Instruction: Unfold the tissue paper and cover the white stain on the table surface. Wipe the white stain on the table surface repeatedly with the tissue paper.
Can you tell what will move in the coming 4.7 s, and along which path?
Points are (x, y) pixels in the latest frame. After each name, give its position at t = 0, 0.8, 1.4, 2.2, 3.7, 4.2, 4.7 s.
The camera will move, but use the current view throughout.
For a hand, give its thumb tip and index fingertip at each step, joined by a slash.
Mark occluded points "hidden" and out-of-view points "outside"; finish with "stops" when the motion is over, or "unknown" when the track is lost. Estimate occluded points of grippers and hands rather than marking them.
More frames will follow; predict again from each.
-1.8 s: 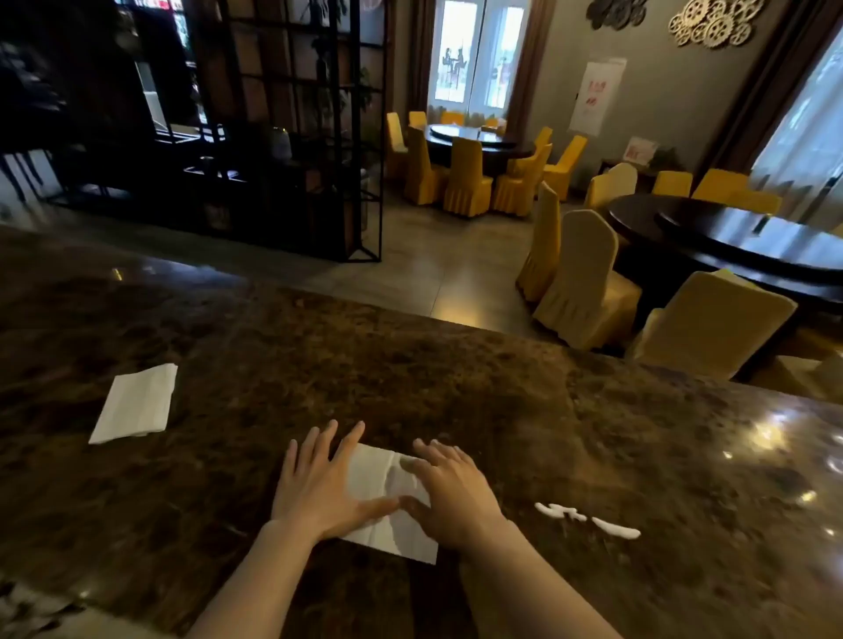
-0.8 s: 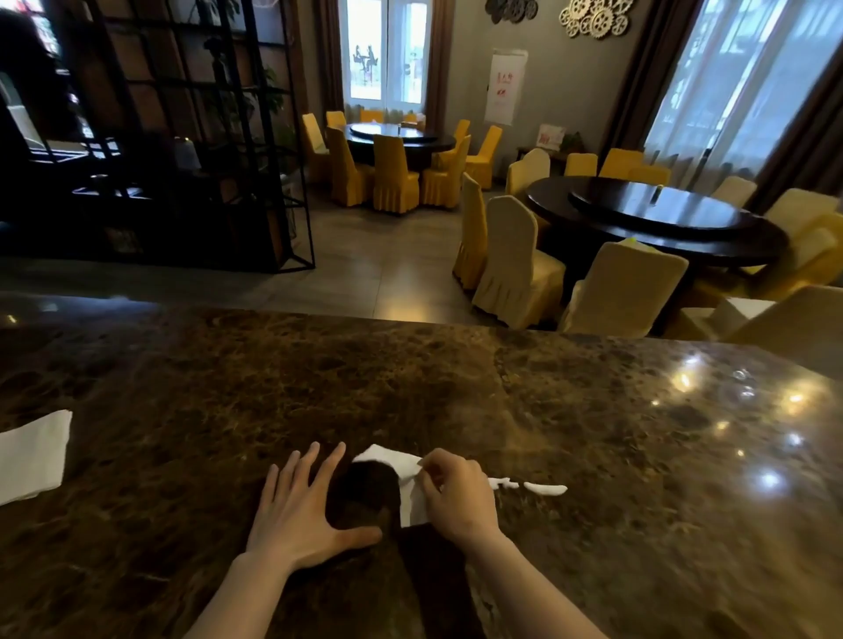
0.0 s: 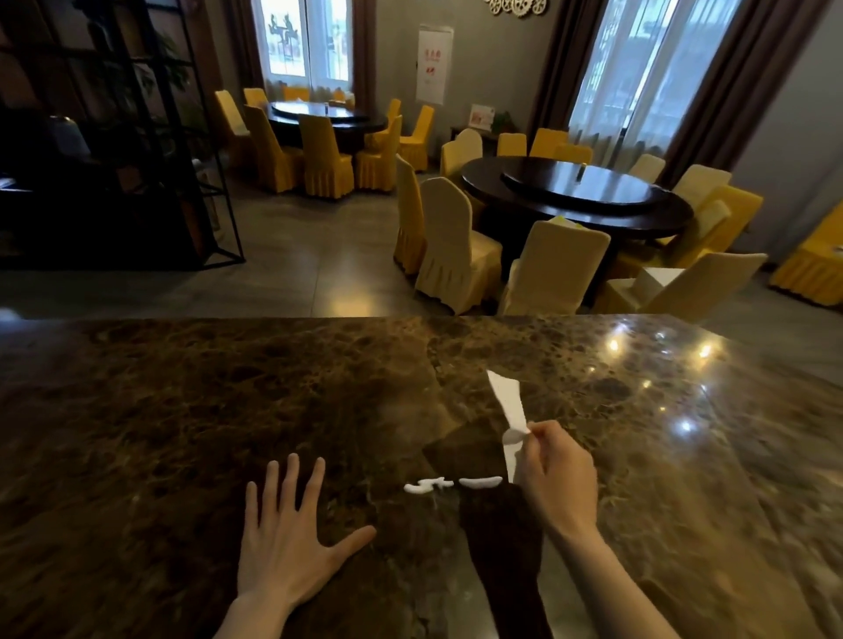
white tissue paper: (510, 422) (432, 481) (540, 463) (565, 467) (563, 462) (495, 470) (494, 467)
right hand: (532, 435)/(519, 434) (373, 497)/(384, 455) (514, 482)/(519, 452) (530, 485)/(538, 453) (529, 482)/(537, 454) (469, 500)/(474, 461) (456, 497)/(471, 458)

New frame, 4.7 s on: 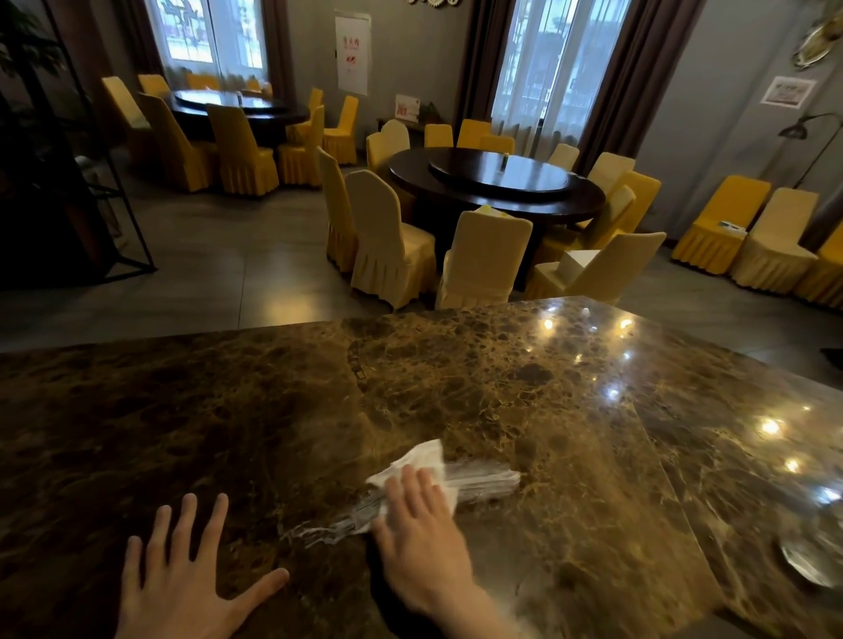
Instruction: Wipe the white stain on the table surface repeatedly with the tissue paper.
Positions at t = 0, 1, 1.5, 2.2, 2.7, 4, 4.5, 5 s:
white tissue paper: (415, 474) (362, 495) (392, 472) (453, 466) (487, 461) (491, 465) (470, 469) (520, 474)
left hand: (294, 559)/(219, 487) (288, 566)/(216, 486) (286, 582)/(209, 492) (288, 575)/(210, 490) (291, 571)/(214, 489) (283, 580)/(213, 492) (324, 574)/(241, 488) (325, 572)/(246, 486)
right hand: (374, 513)/(392, 468) (366, 545)/(336, 500) (387, 509)/(371, 469) (435, 490)/(431, 485) (478, 486)/(466, 455) (498, 477)/(488, 462) (490, 473)/(483, 459) (500, 489)/(491, 472)

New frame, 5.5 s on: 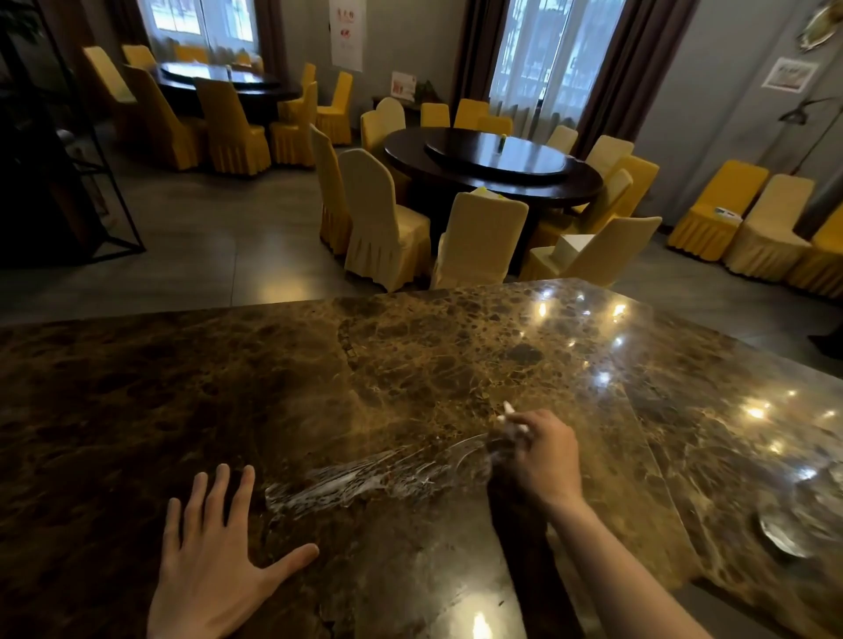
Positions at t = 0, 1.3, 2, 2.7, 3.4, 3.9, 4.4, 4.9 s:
white tissue paper: (511, 422) (436, 440) (439, 428) (513, 405) (501, 412) (456, 414) (397, 478) (387, 489)
right hand: (516, 432)/(506, 418) (446, 459)/(434, 443) (449, 452)/(434, 440) (525, 437)/(511, 412) (511, 441)/(497, 419) (467, 435)/(453, 402) (399, 509)/(390, 507) (386, 523)/(388, 529)

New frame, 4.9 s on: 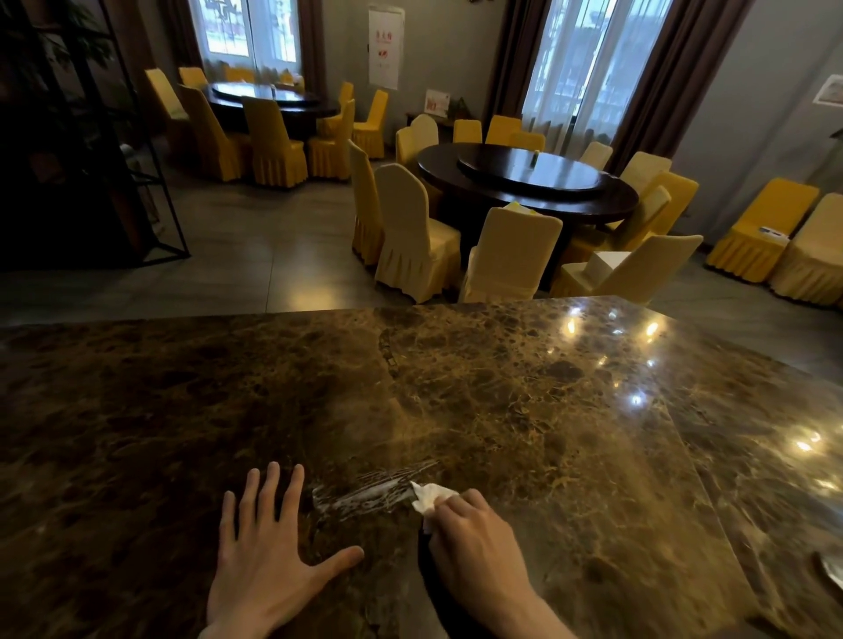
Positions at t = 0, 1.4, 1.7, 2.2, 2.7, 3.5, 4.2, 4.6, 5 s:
white tissue paper: (431, 498) (487, 458) (493, 454) (457, 471) (467, 473) (425, 457) (397, 511) (369, 518) (378, 475)
left hand: (360, 546)/(290, 458) (320, 555)/(240, 471) stops
right hand: (430, 531)/(432, 538) (475, 489)/(457, 472) (493, 481)/(476, 474) (468, 477)/(455, 460) (463, 501)/(452, 498) (427, 482)/(413, 482) (420, 516)/(396, 513) (371, 552)/(352, 532) (382, 496)/(366, 479)

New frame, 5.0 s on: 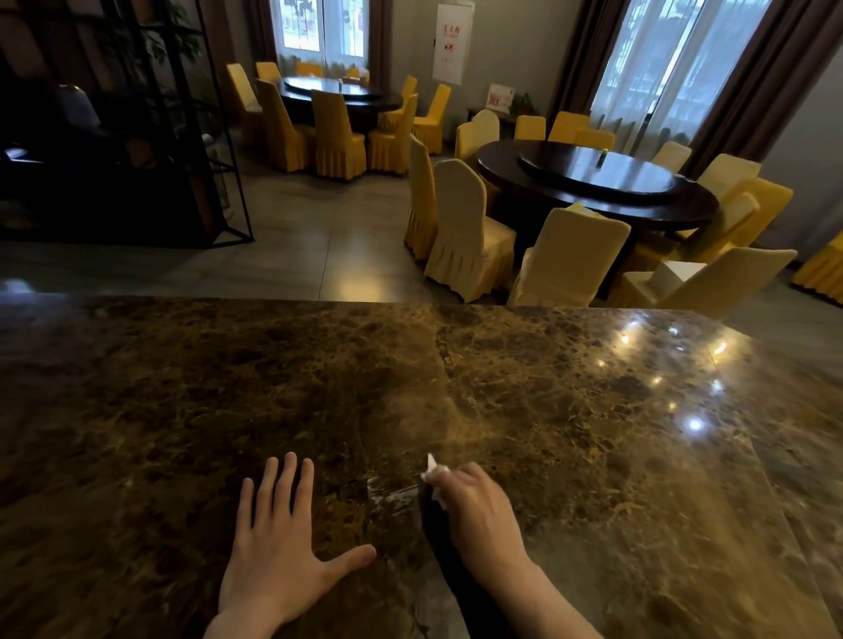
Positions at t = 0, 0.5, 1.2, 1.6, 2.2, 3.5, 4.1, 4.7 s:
white tissue paper: (433, 474) (430, 499) (469, 431) (441, 440) (421, 491) (392, 473) (354, 497) (360, 468)
right hand: (436, 496)/(421, 476) (427, 533)/(428, 527) (473, 430)/(466, 416) (455, 445)/(435, 432) (424, 519)/(408, 515) (386, 495)/(381, 485) (353, 520)/(343, 504) (366, 478)/(352, 478)

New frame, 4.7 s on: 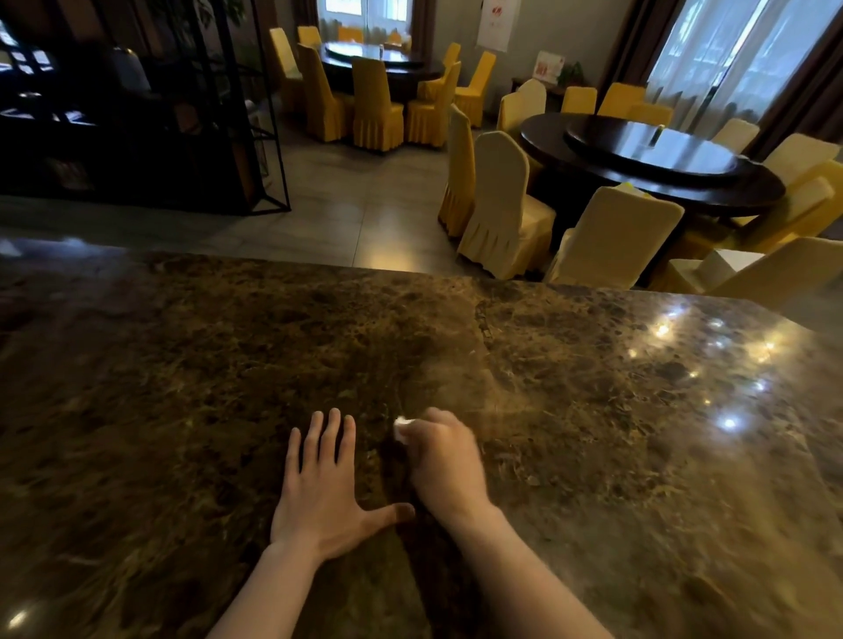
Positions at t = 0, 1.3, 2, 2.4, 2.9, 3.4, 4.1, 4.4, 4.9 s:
white tissue paper: (403, 427) (509, 431) (474, 449) (550, 428) (499, 403) (591, 435) (503, 451) (461, 458) (510, 432)
right hand: (408, 437)/(395, 436) (517, 446)/(497, 444) (476, 470)/(459, 465) (560, 432)/(547, 433) (510, 409)/(497, 413) (598, 455)/(584, 452) (623, 479)/(610, 479) (467, 477)/(451, 472) (515, 452)/(498, 443)

